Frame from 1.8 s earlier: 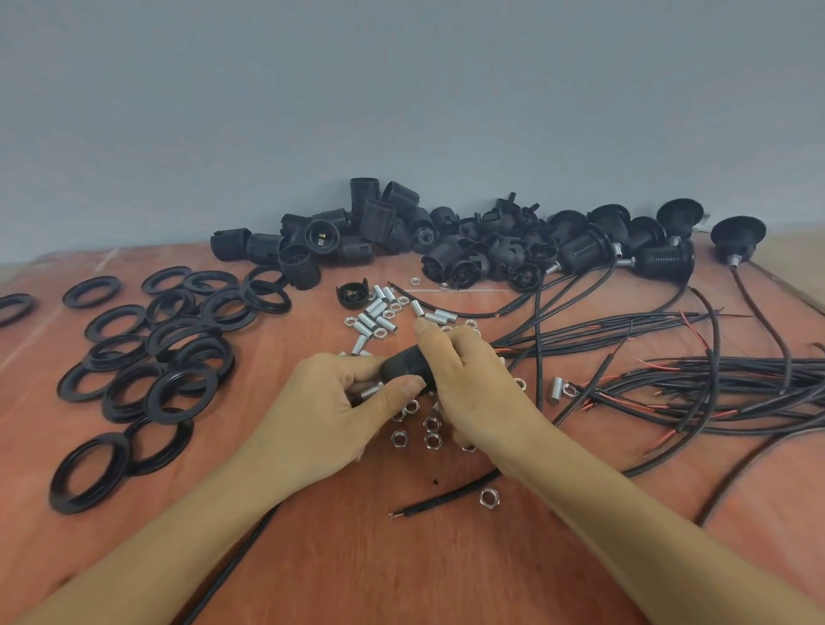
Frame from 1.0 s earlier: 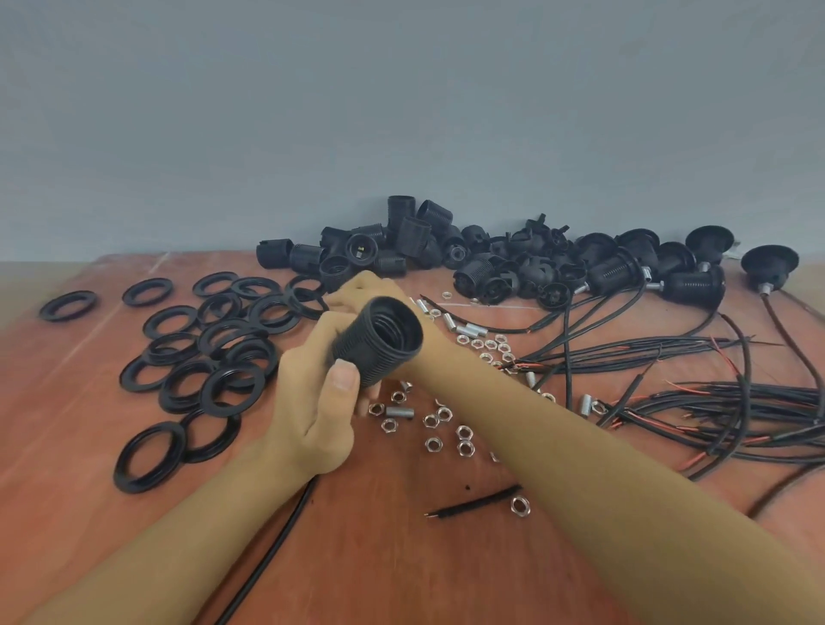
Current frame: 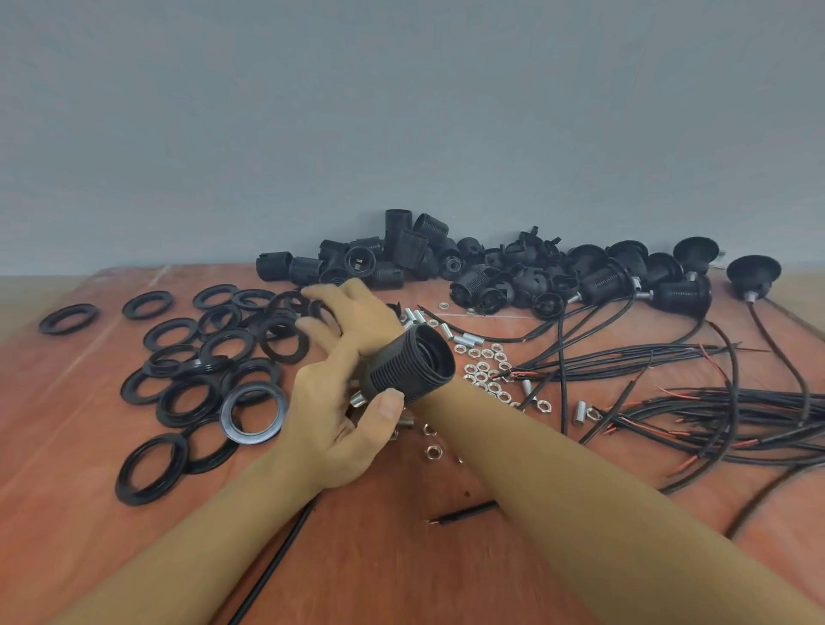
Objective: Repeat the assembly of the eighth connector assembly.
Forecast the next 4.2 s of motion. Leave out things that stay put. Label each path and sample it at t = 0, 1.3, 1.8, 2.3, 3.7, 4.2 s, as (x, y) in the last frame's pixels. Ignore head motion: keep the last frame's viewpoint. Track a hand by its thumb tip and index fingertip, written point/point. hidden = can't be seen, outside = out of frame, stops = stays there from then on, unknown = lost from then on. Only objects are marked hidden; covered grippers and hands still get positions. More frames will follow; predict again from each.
black threaded lamp socket with cable: (409, 365) (430, 368) (428, 359) (438, 374) (427, 355) (426, 357)
black plastic shade ring: (320, 316) (465, 359) (473, 348) (488, 367) (472, 345) (471, 358)
left hand: (401, 361)/(411, 341) (410, 350)/(402, 407) (437, 392)/(421, 350) (434, 393)/(425, 345) (430, 384)/(420, 326) (430, 382)/(416, 326)
right hand: (302, 319)/(304, 285) (469, 380)/(454, 311) (477, 356)/(459, 312) (476, 322)/(459, 361) (470, 318)/(443, 350) (457, 344)/(463, 334)

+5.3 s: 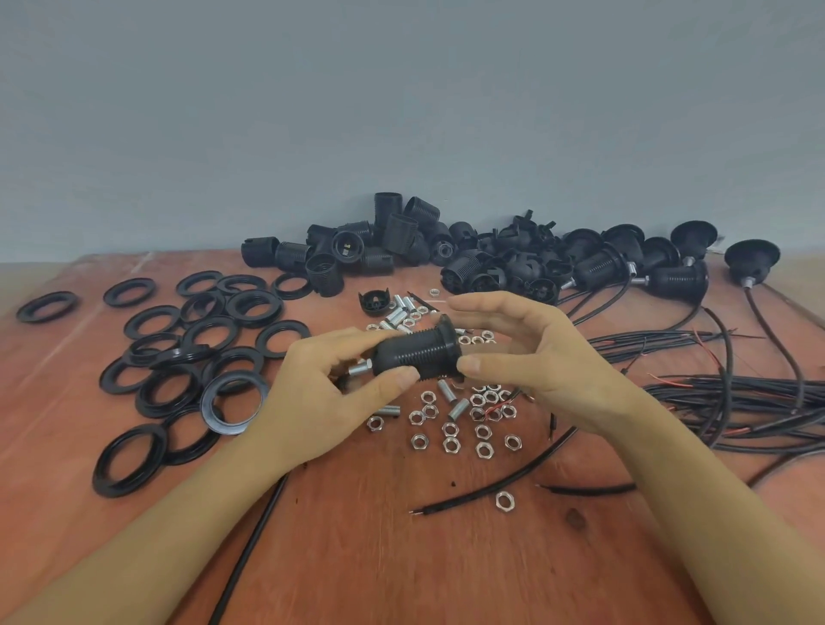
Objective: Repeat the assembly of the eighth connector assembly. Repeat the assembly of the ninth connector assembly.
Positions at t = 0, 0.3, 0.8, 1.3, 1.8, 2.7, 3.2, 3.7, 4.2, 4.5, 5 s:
black threaded lamp socket with cable: (412, 354) (422, 358) (422, 355) (406, 331) (403, 333) (694, 223) (674, 236) stops
black plastic shade ring: (449, 348) (461, 352) (462, 348) (440, 320) (435, 323) (694, 205) (673, 219) stops
small threaded metal tube: hidden hidden hidden hidden hidden hidden hidden hidden (395, 369) (398, 358) (409, 344)
small metal hex nut: hidden hidden hidden hidden hidden hidden hidden hidden (381, 359) (391, 354) (397, 342)
left hand: (412, 366)/(417, 332) (426, 392)/(416, 327) (425, 379)/(413, 318) (416, 362)/(394, 300) (410, 364)/(394, 301) (413, 369)/(428, 345) (375, 369)/(382, 348) (373, 366)/(342, 376) (389, 361)/(372, 360) (384, 362)/(394, 354) (386, 352)/(395, 337)
right hand: (465, 366)/(446, 309) (458, 327)/(439, 334) (484, 287)/(447, 360) (483, 290)/(465, 381) (455, 304)/(428, 328) (673, 221)/(678, 227) (605, 221)/(609, 198) (398, 385)/(404, 353) (387, 375)/(400, 378) (392, 363)/(385, 353) (412, 353)/(416, 328)

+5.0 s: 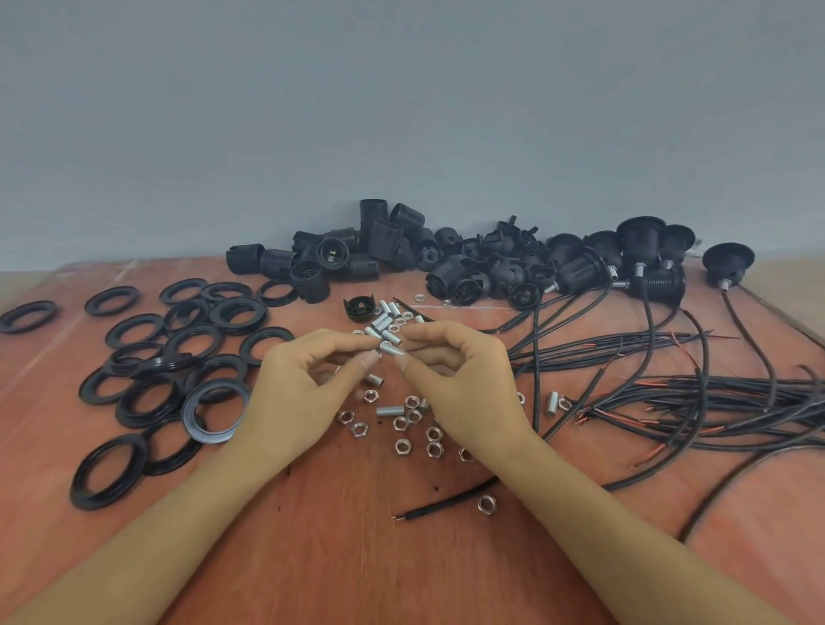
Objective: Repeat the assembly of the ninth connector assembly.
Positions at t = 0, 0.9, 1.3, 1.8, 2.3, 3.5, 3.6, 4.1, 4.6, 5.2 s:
small threaded metal tube: (392, 349) (395, 352) (388, 357) (388, 363) (390, 366) (413, 369) (400, 363) (397, 363) stops
small metal hex nut: (380, 348) (382, 351) (380, 357) (381, 363) (377, 368) (400, 367) (395, 363) stops
left hand: (370, 358)/(379, 342) (379, 361)/(387, 341) (372, 348)/(391, 358) (377, 349)/(397, 362) (377, 352)/(391, 377) (400, 380)/(405, 356) (400, 375)/(404, 351) (395, 377)/(404, 352) stops
right hand: (395, 358)/(399, 334) (402, 355)/(404, 330) (400, 354)/(408, 342) (402, 362)/(410, 345) (401, 370)/(399, 328) (411, 330)/(415, 399) (404, 337)/(408, 389) (403, 341)/(408, 389) (407, 343)/(415, 394) (408, 342)/(408, 382)

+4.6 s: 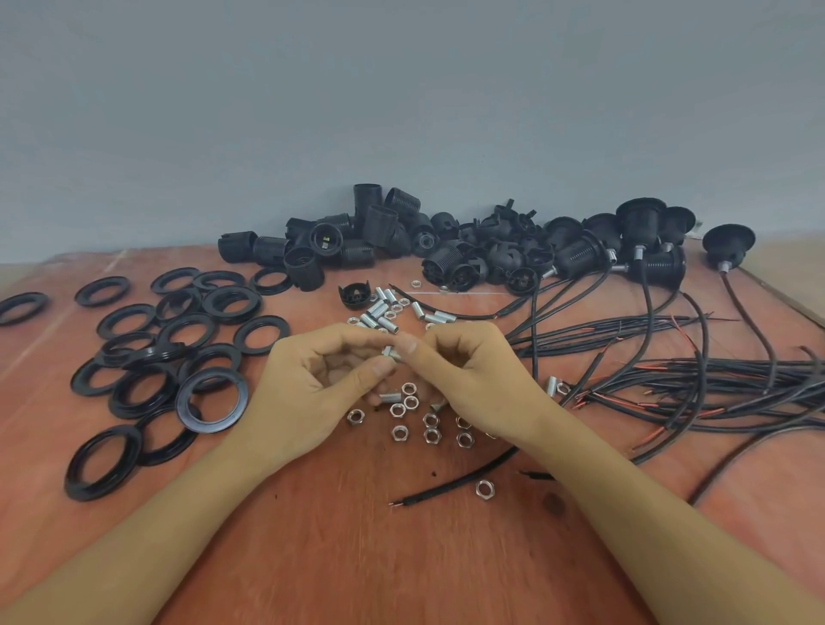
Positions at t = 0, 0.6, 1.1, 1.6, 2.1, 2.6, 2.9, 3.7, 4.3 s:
small threaded metal tube: (391, 353) (387, 350) (383, 351) (357, 324) (366, 325) (376, 333) (372, 331) (383, 343) (384, 349)
small metal hex nut: (388, 353) (385, 350) (383, 351) (358, 324) (367, 325) (379, 333) (376, 331) (387, 343) (387, 349)
black plastic socket cap: (465, 274) (465, 274) (465, 274) (465, 274) (465, 274) (456, 272) (456, 266) (400, 342) (400, 346)
left hand: (389, 365)/(398, 339) (384, 363)/(392, 337) (382, 364)/(391, 340) (354, 327)/(365, 308) (364, 333)/(366, 327) (371, 342)/(376, 332) (365, 336)/(380, 318) (375, 345)/(386, 335) (377, 347)/(387, 353)
right hand: (400, 330)/(410, 381) (402, 328)/(402, 369) (396, 336)/(400, 363) (393, 390)/(393, 375) (457, 304)/(457, 280) (437, 282)/(462, 266) (442, 270)/(455, 242) (397, 373)/(395, 322) (397, 375)/(395, 313)

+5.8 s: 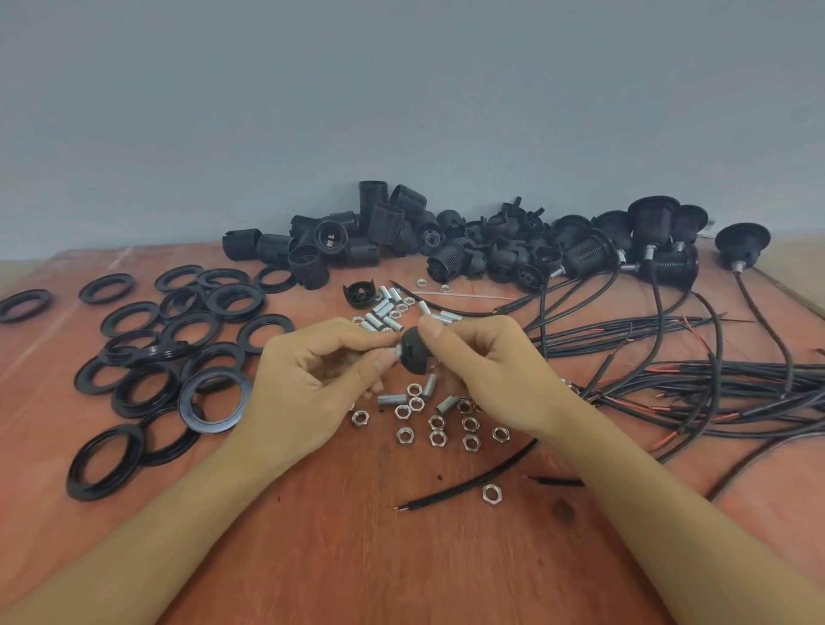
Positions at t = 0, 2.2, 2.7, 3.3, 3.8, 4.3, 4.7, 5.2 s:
small threaded metal tube: (394, 350) hidden hidden (369, 342) (374, 335) (391, 344) (411, 377) (416, 399)
small metal hex nut: (398, 350) hidden hidden (373, 337) (384, 340) (396, 343) (414, 373) (420, 396)
black plastic socket cap: (415, 350) hidden hidden (388, 314) (396, 322) (414, 340) (430, 358) (437, 374)
black cable with stripped ends: hidden (501, 348) (441, 313) (523, 277) (536, 275) (558, 261) (527, 287) (487, 317)
right hand: (415, 321)/(431, 383) (446, 309)/(434, 281) (453, 321)/(440, 307) (509, 244)/(475, 278) (481, 263)/(454, 298) (460, 284)/(439, 312) (474, 265)/(427, 302) (484, 258)/(448, 299)

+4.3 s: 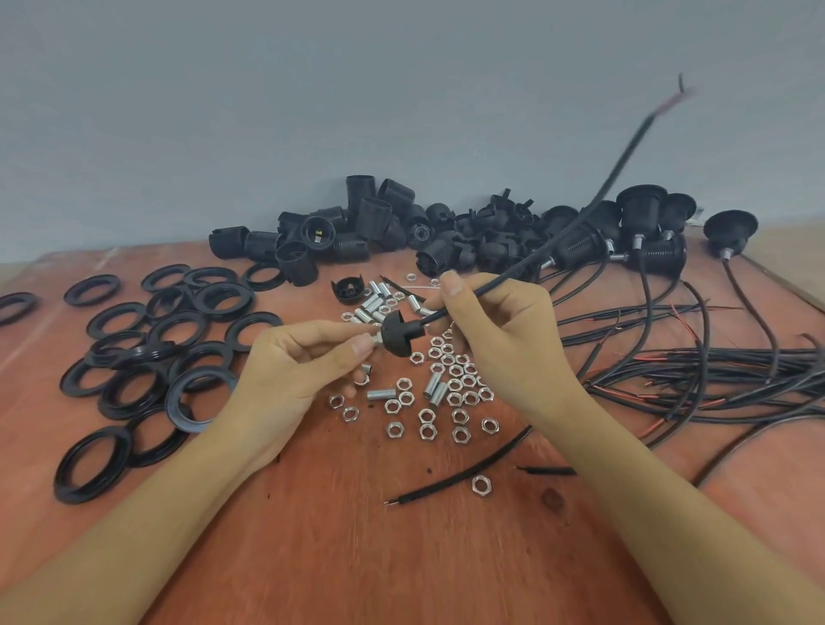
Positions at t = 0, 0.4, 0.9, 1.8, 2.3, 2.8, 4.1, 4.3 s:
small threaded metal tube: (376, 339) (395, 371) (400, 393) (413, 384) (395, 374) hidden hidden hidden
small metal hex nut: (382, 338) (399, 367) (404, 389) (417, 380) (396, 370) hidden hidden hidden
black plastic socket cap: (400, 334) (414, 351) (421, 368) (428, 362) (405, 354) (375, 391) (323, 358) (318, 357)
black cable with stripped ends: (541, 251) (511, 279) (473, 310) (370, 434) (329, 466) (382, 356) (349, 343) (345, 341)
left hand: (367, 348)/(383, 334) (393, 388)/(413, 360) (400, 402)/(425, 382) (420, 390)/(427, 338) (401, 384)/(402, 342) (384, 352)/(400, 363) (370, 333)/(370, 346) (365, 331)/(366, 344)
right hand: (445, 277)/(425, 306) (457, 257)/(412, 296) (468, 250)/(432, 292) (480, 260)/(456, 289) (419, 318)/(403, 312) (409, 324)/(400, 299) (431, 274)/(415, 241) (423, 265)/(412, 246)

